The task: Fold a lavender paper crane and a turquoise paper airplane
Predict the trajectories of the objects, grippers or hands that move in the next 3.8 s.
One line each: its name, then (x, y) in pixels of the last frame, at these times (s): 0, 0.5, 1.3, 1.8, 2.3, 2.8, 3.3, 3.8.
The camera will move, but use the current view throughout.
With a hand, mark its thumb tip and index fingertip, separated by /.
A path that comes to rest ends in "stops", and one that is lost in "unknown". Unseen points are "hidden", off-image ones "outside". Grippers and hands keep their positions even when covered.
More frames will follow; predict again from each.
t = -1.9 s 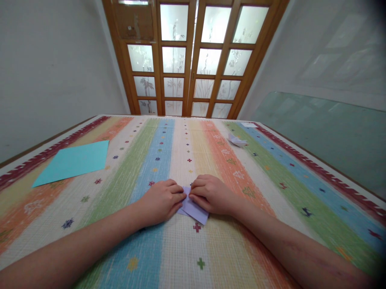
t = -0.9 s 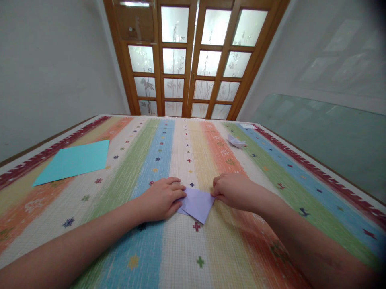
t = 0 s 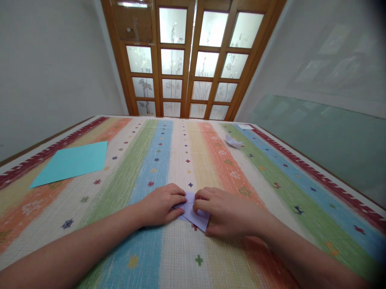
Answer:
left hand: (184, 212)/(190, 203) (186, 212)/(193, 209) (182, 218)/(194, 218) (182, 217)/(195, 219) (180, 216)/(195, 215) (180, 217)/(196, 216) (182, 217)/(194, 216) (183, 209)/(191, 205)
right hand: (208, 228)/(201, 219) (196, 215)/(193, 218) (197, 209)/(194, 209) (204, 214)/(201, 215) (202, 208)/(197, 205) (200, 207)/(195, 203) (209, 196)/(207, 199) (207, 217)/(203, 220)

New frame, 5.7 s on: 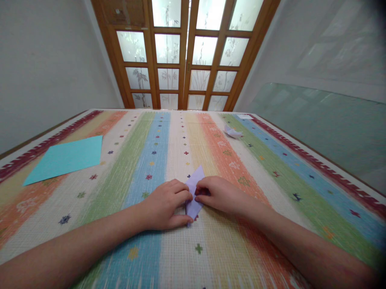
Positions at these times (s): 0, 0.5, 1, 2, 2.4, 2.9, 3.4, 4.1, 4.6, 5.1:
left hand: (192, 224)/(193, 204) (191, 227)/(195, 204) (191, 225)/(195, 202) (179, 219)/(191, 221) (179, 224)/(190, 227) (178, 223)/(192, 225) (176, 214)/(194, 211) (173, 210)/(192, 209) (172, 228)/(189, 235) (171, 233)/(182, 239)
right hand: (199, 198)/(198, 200) (195, 191)/(189, 186) (193, 189)/(195, 193) stops

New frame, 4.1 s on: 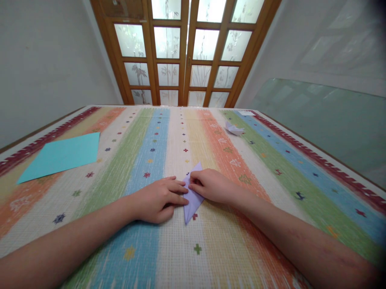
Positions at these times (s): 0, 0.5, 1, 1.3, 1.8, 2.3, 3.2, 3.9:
left hand: (171, 209)/(191, 208) (169, 228)/(187, 235) (168, 233)/(180, 239) (176, 222)/(187, 226) (188, 225)/(199, 206) (190, 217)/(196, 197) (187, 240)/(198, 227) (188, 236)/(200, 210)
right hand: (192, 185)/(194, 189) (191, 186)/(195, 189) (190, 186)/(194, 188) (190, 186)/(194, 189) (203, 180)/(204, 182) (203, 191)/(201, 189) (200, 205)/(198, 197) (198, 205)/(198, 194)

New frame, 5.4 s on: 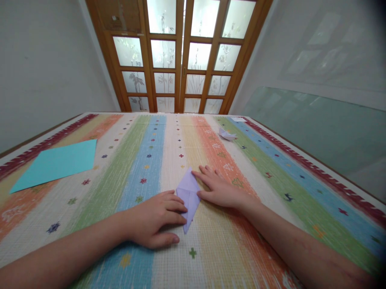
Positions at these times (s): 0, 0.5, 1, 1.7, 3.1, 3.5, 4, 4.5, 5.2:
lavender folded origami paper: (188, 197) (189, 198) (188, 197) (186, 194) (174, 187) (174, 188) (176, 184) (174, 183) (177, 187)
left hand: (179, 245)/(192, 227) (177, 205)/(186, 200) (178, 204)/(185, 200) (179, 193)/(177, 167) (172, 183)/(174, 178) (168, 185)/(173, 184) (170, 177)/(170, 169) (170, 179)/(169, 169) (172, 180)/(173, 176)
right hand: (199, 194)/(193, 172) (193, 194)/(188, 180) (191, 191)/(189, 181) (190, 181)/(195, 181) (177, 187)/(177, 182) (181, 186)/(177, 184) (185, 188)/(177, 186) (184, 180)/(182, 177) (176, 185)/(175, 187)

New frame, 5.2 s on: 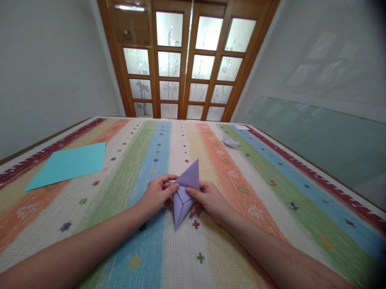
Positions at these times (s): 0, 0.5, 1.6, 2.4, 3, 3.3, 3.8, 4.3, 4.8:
lavender folded origami paper: (185, 191) (183, 190) (183, 190) (183, 187) (182, 195) (183, 195) (182, 188) (182, 184) (181, 184)
left hand: (181, 184)/(180, 180) (181, 184)/(177, 193) (180, 185)/(178, 192) (176, 180)/(173, 190) (184, 192)/(184, 193) (186, 193)/(184, 194) (180, 184)/(179, 191) (176, 178)/(174, 186) (176, 186)/(169, 188)
right hand: (185, 189)/(183, 192) (184, 189)/(180, 190) (186, 189)/(182, 193) (191, 184)/(192, 191) (183, 193)/(181, 194) (182, 193)/(182, 196) (187, 186)/(189, 193) (190, 182)/(190, 190) (192, 180)/(189, 190)

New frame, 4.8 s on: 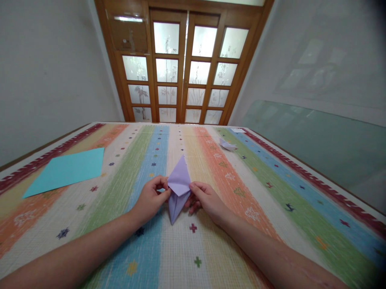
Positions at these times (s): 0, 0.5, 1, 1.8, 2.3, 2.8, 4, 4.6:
left hand: (173, 190)/(166, 192) (172, 185)/(170, 183) (173, 185)/(173, 177) (180, 194)/(176, 182) (171, 193)/(175, 177) (169, 191)/(172, 177) (170, 189)/(173, 182) (168, 182)/(177, 181)
right hand: (189, 184)/(186, 193) (195, 183)/(196, 183) (185, 193)/(182, 182) (183, 194)/(188, 184) (192, 191)/(192, 181) unknown

